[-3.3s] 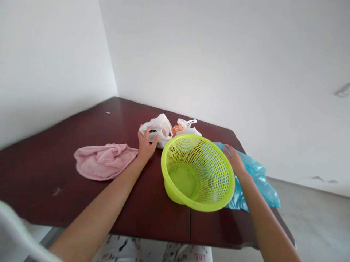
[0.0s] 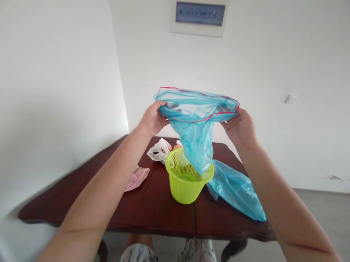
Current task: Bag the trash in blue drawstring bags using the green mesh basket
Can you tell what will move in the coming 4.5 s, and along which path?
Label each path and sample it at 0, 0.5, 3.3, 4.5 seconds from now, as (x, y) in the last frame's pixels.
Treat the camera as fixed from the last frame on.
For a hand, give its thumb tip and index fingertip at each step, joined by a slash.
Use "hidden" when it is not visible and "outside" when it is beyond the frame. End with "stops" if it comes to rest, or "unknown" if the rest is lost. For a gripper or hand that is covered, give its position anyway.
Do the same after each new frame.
blue drawstring bag: (196, 127) (191, 167) (188, 174) (188, 174)
left hand: (168, 104)/(172, 104) (172, 144)/(171, 147) (164, 151)/(168, 156) (164, 193)/(167, 194)
right hand: (232, 108)/(231, 106) (230, 160)/(223, 162) (212, 169)/(212, 165) (213, 185)/(212, 175)

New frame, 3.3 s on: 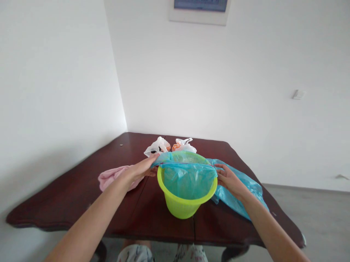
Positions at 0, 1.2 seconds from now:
left hand: (160, 152)/(165, 157) (160, 200)/(163, 200)
right hand: (213, 172)/(213, 167) (214, 190)/(213, 179)

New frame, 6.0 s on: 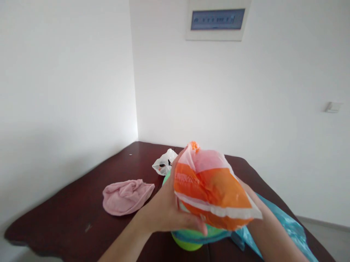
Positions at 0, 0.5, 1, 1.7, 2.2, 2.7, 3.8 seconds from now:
blue drawstring bag: (200, 235) (200, 235) (200, 235) (192, 217) (194, 198) (193, 178) (199, 167)
orange and white plastic bag: (212, 188) (195, 199) (198, 201) stops
left hand: (207, 225)/(198, 158) (191, 204)/(192, 186) (191, 190)/(196, 186) (158, 220)/(165, 222) (169, 177)/(164, 181) (177, 136)/(166, 145) (150, 128)/(162, 147)
right hand: (216, 171)/(208, 177) (211, 189)/(196, 180) (231, 212)/(224, 194) (226, 231)/(219, 229) (225, 184)/(225, 191) (221, 152)/(217, 155) (247, 152)/(252, 135)

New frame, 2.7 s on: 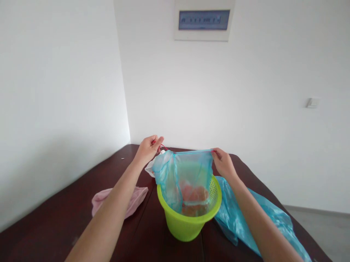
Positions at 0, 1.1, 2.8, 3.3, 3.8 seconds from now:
blue drawstring bag: (185, 178) (186, 168) (185, 191) (182, 189) (175, 164)
left hand: (166, 137)/(156, 147) (136, 132)/(150, 150) unknown
right hand: (211, 151)/(209, 154) (234, 149)/(238, 133) (196, 187)/(179, 171) (194, 181)/(182, 167) (184, 188)/(180, 189)

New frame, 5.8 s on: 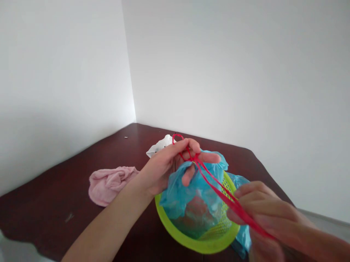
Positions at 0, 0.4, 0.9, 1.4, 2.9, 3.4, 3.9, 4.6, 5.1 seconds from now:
blue drawstring bag: (192, 196) (205, 203) (209, 215) (221, 209) (219, 167) (247, 134) (224, 153) (228, 158) (228, 158)
orange and white plastic bag: (196, 211) (196, 211) hidden hidden (218, 169) (239, 138) (226, 152) (229, 157) (229, 157)
pink cloth: (110, 185) (110, 185) (110, 185) (110, 185) (110, 185) (110, 185) (110, 185) (122, 182) (142, 187)
green mesh basket: (197, 211) (197, 211) (197, 211) (197, 211) (197, 211) (199, 196) stops
left hand: (190, 138)/(194, 153) (196, 170)/(196, 194) (210, 197)/(238, 192) (216, 211)/(213, 225) (190, 155)/(191, 140) (189, 183)/(185, 161) (185, 180)/(185, 164) (129, 189)/(125, 176) unknown
right hand: (240, 222)/(246, 229) (221, 198)/(210, 168) (197, 205)/(193, 175) (235, 163)/(227, 171) (240, 157)/(245, 143) (241, 146)/(282, 137) (218, 155)/(217, 154) (234, 158)/(232, 151) (247, 158)/(247, 136)

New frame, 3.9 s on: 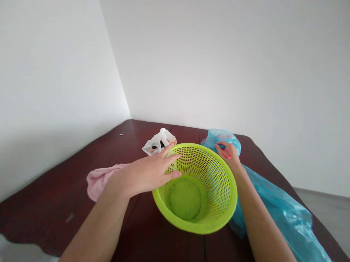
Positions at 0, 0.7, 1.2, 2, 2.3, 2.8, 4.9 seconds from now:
pink cloth: (101, 180) (118, 179) (136, 183) (227, 202) (189, 211) (143, 229) hidden
green mesh basket: (195, 188) (196, 186) (196, 186) (192, 192) (189, 192) (195, 188) (208, 201)
left hand: (181, 173)/(181, 156) (127, 185)/(123, 174) unknown
right hand: (215, 145)/(215, 144) (231, 146)/(228, 139) (242, 145)/(241, 121) (197, 175)/(194, 162) (187, 152)/(188, 149) (155, 188)/(159, 192) unknown

